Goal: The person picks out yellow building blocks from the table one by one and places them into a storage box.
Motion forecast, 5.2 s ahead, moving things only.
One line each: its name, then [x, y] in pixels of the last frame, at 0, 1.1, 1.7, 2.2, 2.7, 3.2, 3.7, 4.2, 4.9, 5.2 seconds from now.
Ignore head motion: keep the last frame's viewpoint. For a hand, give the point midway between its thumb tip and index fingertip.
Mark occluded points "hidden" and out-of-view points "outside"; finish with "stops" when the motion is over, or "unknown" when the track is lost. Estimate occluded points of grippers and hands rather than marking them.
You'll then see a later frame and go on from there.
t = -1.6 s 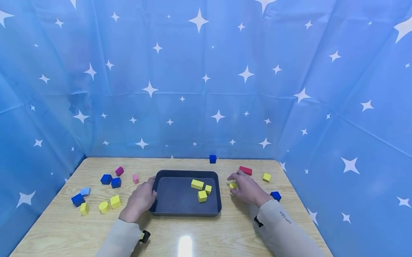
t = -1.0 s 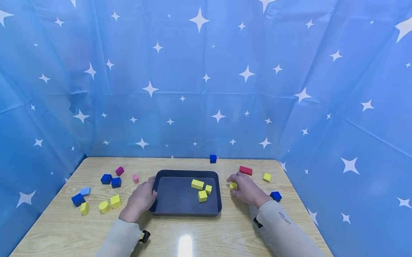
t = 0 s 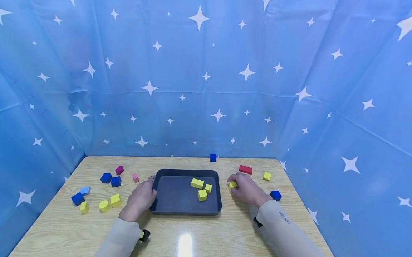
narrow yellow cylinder block: [232, 185] [220, 175] [205, 176] [193, 180] [184, 185] [184, 190] stops
right hand: [234, 187] [221, 178] [206, 179] [194, 183] [186, 187] [186, 193] [187, 193] [189, 187] [199, 179] [206, 176]

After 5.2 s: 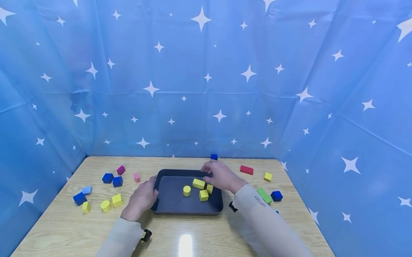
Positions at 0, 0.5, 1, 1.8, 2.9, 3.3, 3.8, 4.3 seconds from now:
flat yellow square block: [268, 176] [268, 176] [268, 176] hidden [265, 176] [264, 178] [264, 177] [260, 172]
right hand: [207, 177] [222, 173] [239, 169] [262, 170] [270, 177] [269, 179] [269, 178] [263, 174]

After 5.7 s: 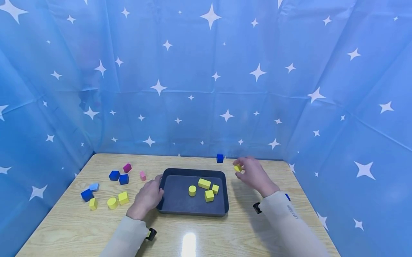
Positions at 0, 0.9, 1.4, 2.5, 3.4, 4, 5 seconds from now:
flat yellow square block: [238, 168] [207, 175] [191, 183] [181, 192] stops
right hand: [240, 170] [209, 179] [194, 187] [185, 195] [203, 185] [221, 183] [231, 184]

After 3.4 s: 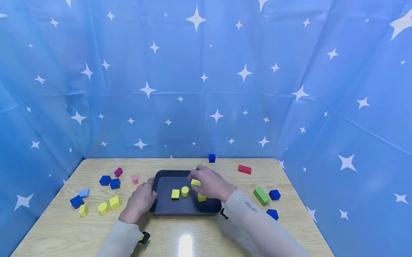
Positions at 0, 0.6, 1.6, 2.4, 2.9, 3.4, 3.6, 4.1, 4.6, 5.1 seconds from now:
left hand: [159, 185] [159, 185] [158, 186] [158, 186] [159, 185] [144, 185] [135, 189] [124, 202] [124, 201] [126, 198]
right hand: [195, 185] [213, 182] [222, 183] [221, 188] stops

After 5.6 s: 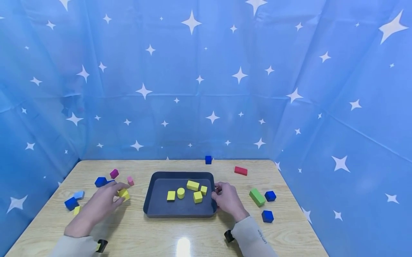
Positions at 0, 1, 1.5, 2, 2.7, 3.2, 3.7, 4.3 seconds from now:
yellow cube block: [124, 195] [157, 194] [159, 199] stops
left hand: [132, 193] [164, 194] [166, 200] [166, 199] [154, 191] [138, 192] [119, 202] [111, 209]

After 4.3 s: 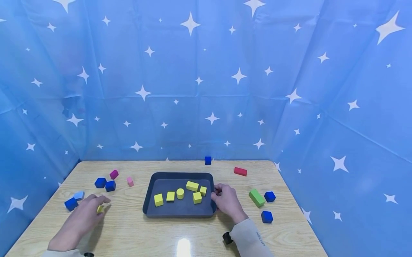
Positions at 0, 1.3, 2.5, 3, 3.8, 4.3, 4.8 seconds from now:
wide yellow cylinder block: [100, 209] [110, 205] [149, 193] [171, 198] [180, 203] stops
left hand: [111, 209] [118, 203] [158, 194] [179, 200] [189, 205] [184, 200] [168, 192]

